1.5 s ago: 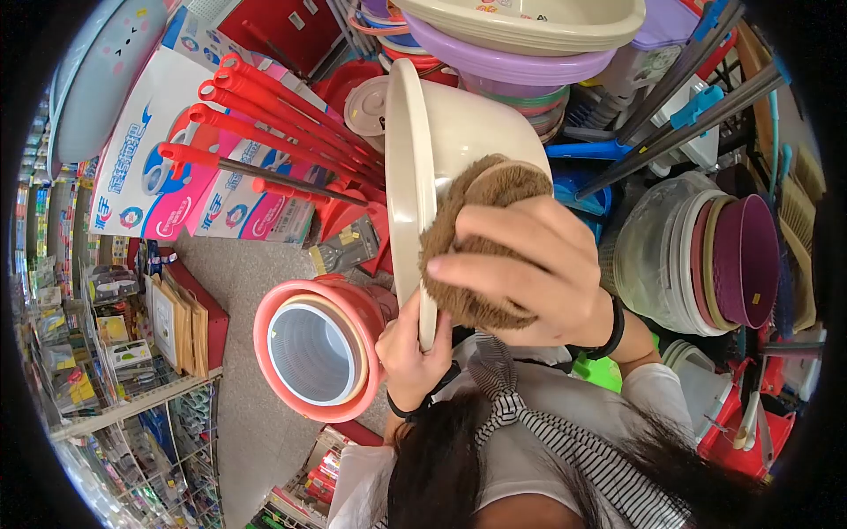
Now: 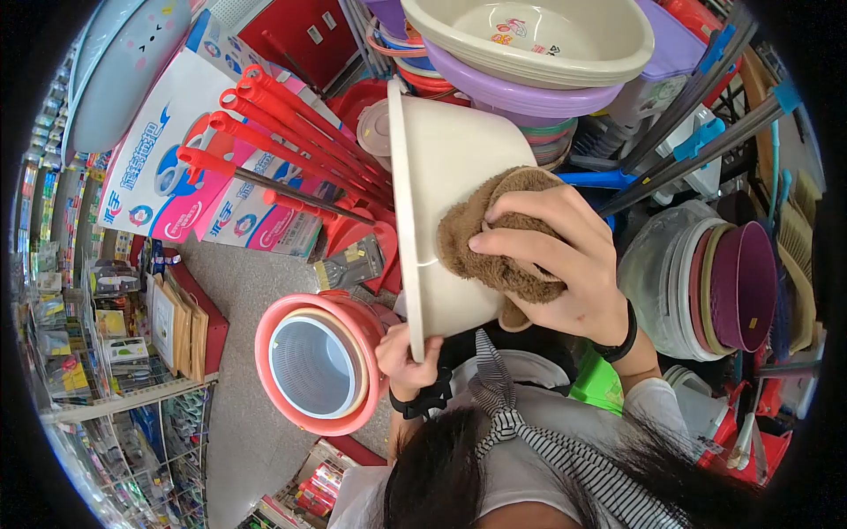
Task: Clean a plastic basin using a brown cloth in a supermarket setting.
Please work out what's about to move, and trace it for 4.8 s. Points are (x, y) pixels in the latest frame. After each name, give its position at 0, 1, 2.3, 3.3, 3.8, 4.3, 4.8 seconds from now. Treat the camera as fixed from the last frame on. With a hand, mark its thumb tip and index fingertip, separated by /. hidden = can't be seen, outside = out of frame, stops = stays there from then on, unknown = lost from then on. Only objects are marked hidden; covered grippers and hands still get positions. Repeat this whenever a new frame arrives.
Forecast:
cream plastic basin: (457, 205) (465, 209) (448, 208) (464, 194) (457, 200) (449, 220) (431, 237)
brown cloth: (503, 235) (485, 276) (524, 234) (512, 252) (490, 249) (494, 270) (520, 251)
left hand: (443, 328)/(425, 318) (444, 343)/(404, 296) (397, 340)/(381, 286) (433, 328)/(431, 301) (438, 323)/(421, 306) (411, 356)/(380, 306) (403, 322)/(386, 306)
right hand: (504, 267)/(485, 236) (478, 344)/(460, 321) (525, 270)/(506, 240) (488, 315)/(476, 295) (483, 303)/(459, 276) (490, 325)/(471, 304) (517, 291)/(498, 266)

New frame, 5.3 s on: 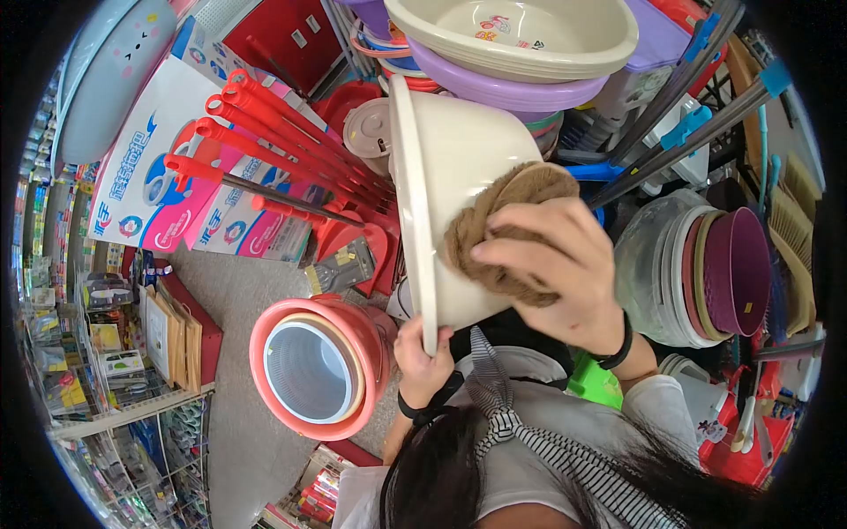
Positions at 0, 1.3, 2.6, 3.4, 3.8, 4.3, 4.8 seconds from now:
cream plastic basin: (457, 198) (429, 222) (433, 202) (417, 220) (434, 225) (443, 216) (432, 215)
brown cloth: (511, 231) (499, 233) (468, 264) (460, 283) (485, 254) (471, 274) (474, 264)
left hand: (448, 320)/(426, 308) (406, 340)/(392, 328) (440, 319)/(433, 305) (404, 346)/(369, 305) (420, 352)/(392, 313) (421, 347)/(398, 320) (383, 331)/(365, 318)
right hand: (501, 271)/(488, 245) (496, 276)/(480, 247) (444, 337)/(424, 322) (453, 351)/(431, 333) (476, 294)/(458, 268) (465, 338)/(444, 320) (481, 338)/(459, 330)

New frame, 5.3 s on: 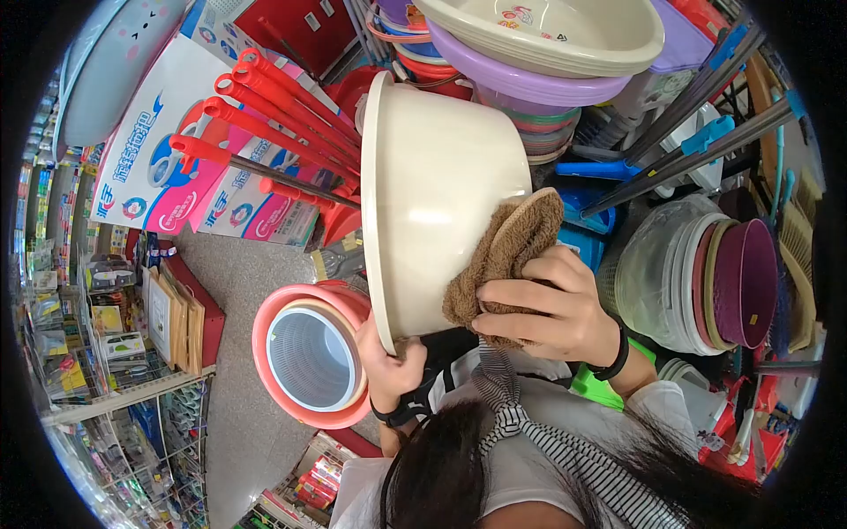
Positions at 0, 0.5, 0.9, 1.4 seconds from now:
cream plastic basin: (443, 209) (428, 207) (442, 185) (424, 191)
brown cloth: (504, 266) (506, 255) (498, 226) (478, 203)
left hand: (406, 332)/(395, 291) (406, 311)/(396, 305) (441, 319)/(438, 310) (418, 312)/(409, 305)
right hand: (508, 327)/(484, 313) (504, 330)/(482, 316) (484, 268)/(470, 238) (465, 248)/(446, 222)

